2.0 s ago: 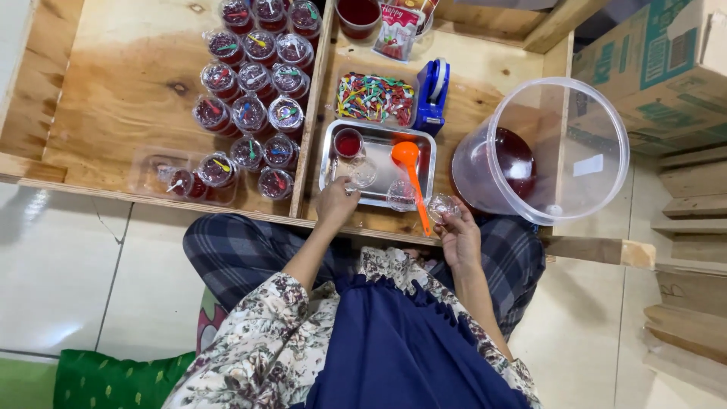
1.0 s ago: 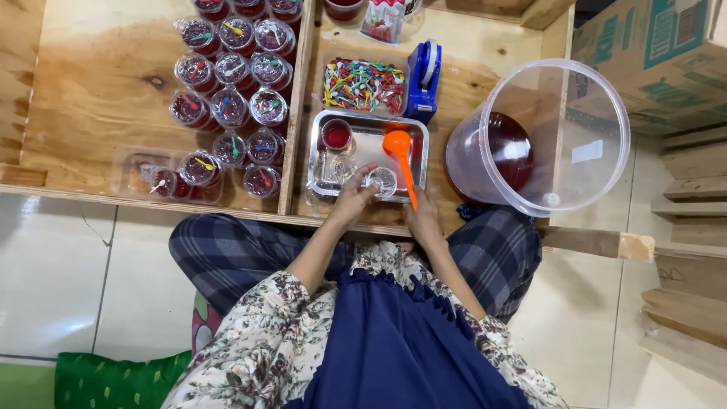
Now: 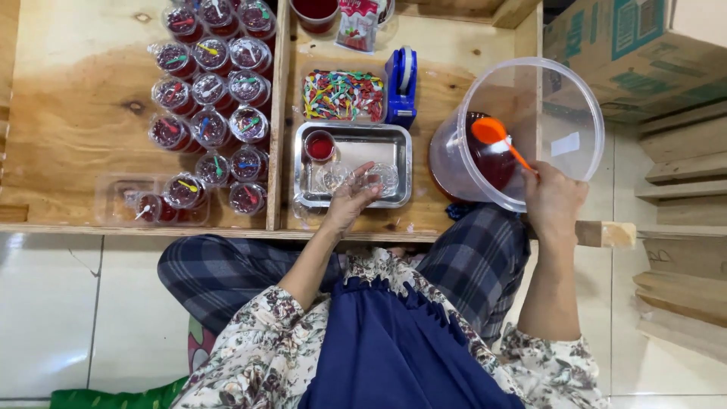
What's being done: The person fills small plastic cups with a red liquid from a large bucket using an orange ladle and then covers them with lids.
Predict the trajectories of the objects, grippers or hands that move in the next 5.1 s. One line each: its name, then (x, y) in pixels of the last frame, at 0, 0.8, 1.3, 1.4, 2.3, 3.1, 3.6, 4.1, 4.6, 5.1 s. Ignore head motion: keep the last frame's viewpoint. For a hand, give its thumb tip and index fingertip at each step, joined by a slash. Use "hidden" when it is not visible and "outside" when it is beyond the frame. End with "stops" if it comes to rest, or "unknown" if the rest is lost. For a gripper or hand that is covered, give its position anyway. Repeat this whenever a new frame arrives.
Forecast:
orange plastic ladle: (504, 142) (495, 126) (465, 157) (465, 146) (462, 154) (484, 170) (467, 145) (480, 133) (466, 120) (491, 156)
small clear plastic cup with hinged lid: (379, 180) (369, 186) (369, 187) (369, 188) (369, 187) (369, 188) (365, 192) stops
left hand: (379, 189)/(371, 162) (369, 196)/(359, 173) (370, 197)/(360, 174) (369, 197)/(360, 174) (369, 197)/(360, 175) (367, 199)/(357, 176) (363, 200)/(353, 178) stops
right hand: (523, 172)/(529, 167) (517, 127)/(512, 134) (482, 152)/(480, 155) (484, 138)/(483, 143) (477, 152)/(471, 154) (500, 154)/(497, 159) (495, 136)/(491, 140) (492, 138)/(495, 138) (490, 120)/(480, 123) (503, 142)/(500, 148)

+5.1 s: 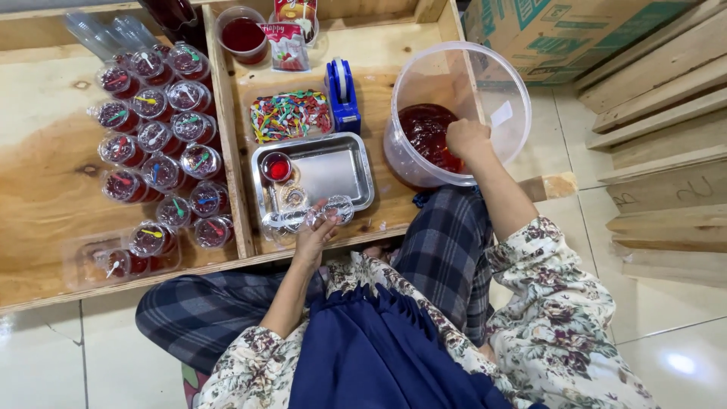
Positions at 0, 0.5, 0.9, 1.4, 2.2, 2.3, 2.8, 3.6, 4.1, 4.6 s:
orange plastic ladle: (449, 151) (418, 135) (442, 118) (413, 135) (422, 131) (423, 130) (430, 127) (463, 114) (451, 130) (431, 145)
small clear plastic cup with hinged lid: (336, 210) (334, 211) (333, 211) (335, 211) (339, 212) (339, 212) (339, 213) (376, 171) (384, 146) (380, 150)
left hand: (336, 219)/(322, 200) (332, 220)/(320, 202) (332, 221)/(319, 203) (332, 220)/(320, 203) (338, 222)/(325, 203) (338, 222)/(325, 203) (338, 223)/(326, 204) (372, 181)/(360, 159) (390, 152)/(377, 134) (389, 153)/(376, 135)
right hand: (459, 136)/(457, 142) (437, 127)/(436, 131) (457, 123)/(454, 127) (427, 137)/(425, 138) (429, 151)/(431, 151) (424, 151)/(427, 150) (443, 111)/(443, 116) (553, 85)/(523, 99) (534, 107)/(506, 116) (484, 160)/(477, 149)

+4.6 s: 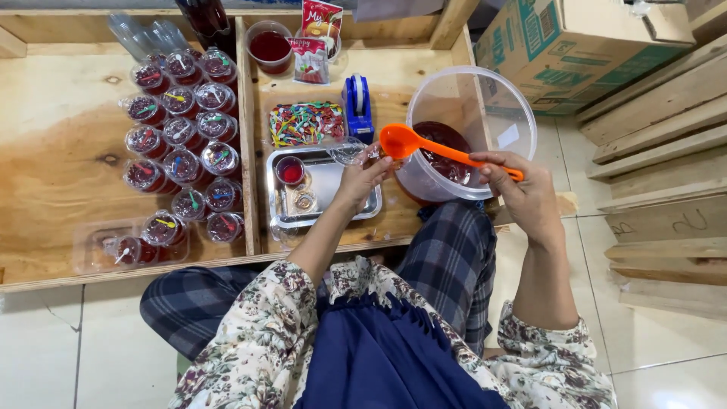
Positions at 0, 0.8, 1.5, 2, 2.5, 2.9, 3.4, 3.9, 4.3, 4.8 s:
orange plastic ladle: (434, 149) (453, 138) (444, 155) (459, 145) (454, 146) (442, 149) (432, 152) (429, 150) (428, 154) (474, 135)
left hand: (393, 158)/(382, 141) (386, 162)/(374, 145) (380, 167)/(368, 150) (385, 173)/(373, 154) (388, 169)/(376, 150) (386, 169)/(374, 151) stops
right hand: (484, 165)/(477, 155) (489, 130)/(476, 135) (472, 136)/(461, 145) (549, 132)/(519, 137) (559, 130)/(523, 137) (526, 137)/(499, 141) (505, 153)/(485, 154) (495, 165)/(479, 162) (480, 180)/(468, 172) (547, 135)/(521, 143)

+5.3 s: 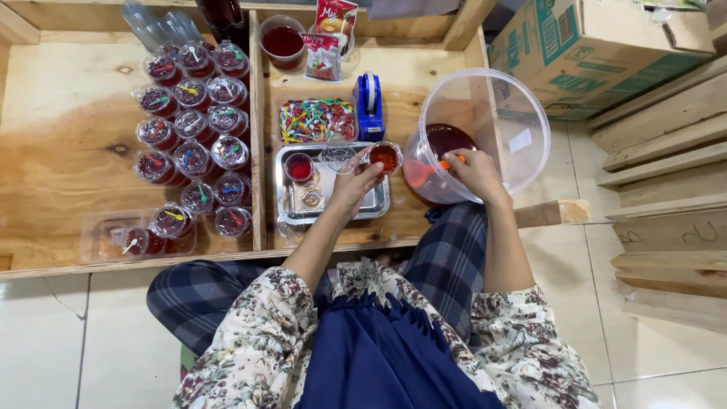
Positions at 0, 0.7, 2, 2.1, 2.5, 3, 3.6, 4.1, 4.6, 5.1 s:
orange plastic ladle: (433, 168) (483, 143) (454, 148) (470, 149) (494, 138) (456, 158) (421, 158) (382, 179) (381, 197) (381, 197)
small clear plastic cup with hinged lid: (384, 158) (386, 159) (375, 155) (376, 155) (376, 155) (370, 155) (359, 155) (358, 160) (369, 169) (370, 170)
left hand: (384, 164)/(372, 147) (382, 169)/(374, 146) (377, 160)/(364, 142) (376, 160)/(364, 141) (375, 161)/(362, 142) (371, 161)/(358, 141) (359, 161)/(347, 143) (357, 166)/(346, 148) (367, 175)/(360, 154) (368, 180)/(361, 152)
right hand: (449, 159)/(446, 158) (588, 135)/(561, 145) (553, 164)/(529, 165) (561, 170)/(541, 170) (508, 190)/(508, 180) (489, 190)/(482, 184) (449, 199)/(444, 189) (378, 227)/(380, 210) (399, 167)/(390, 163) (387, 164)/(383, 158)

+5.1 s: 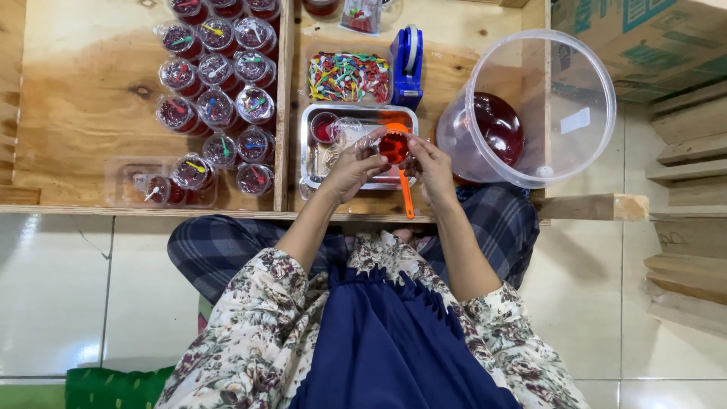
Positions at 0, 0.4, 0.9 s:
left hand: (390, 160)/(385, 127) (355, 143)/(362, 135) (370, 145)/(374, 139)

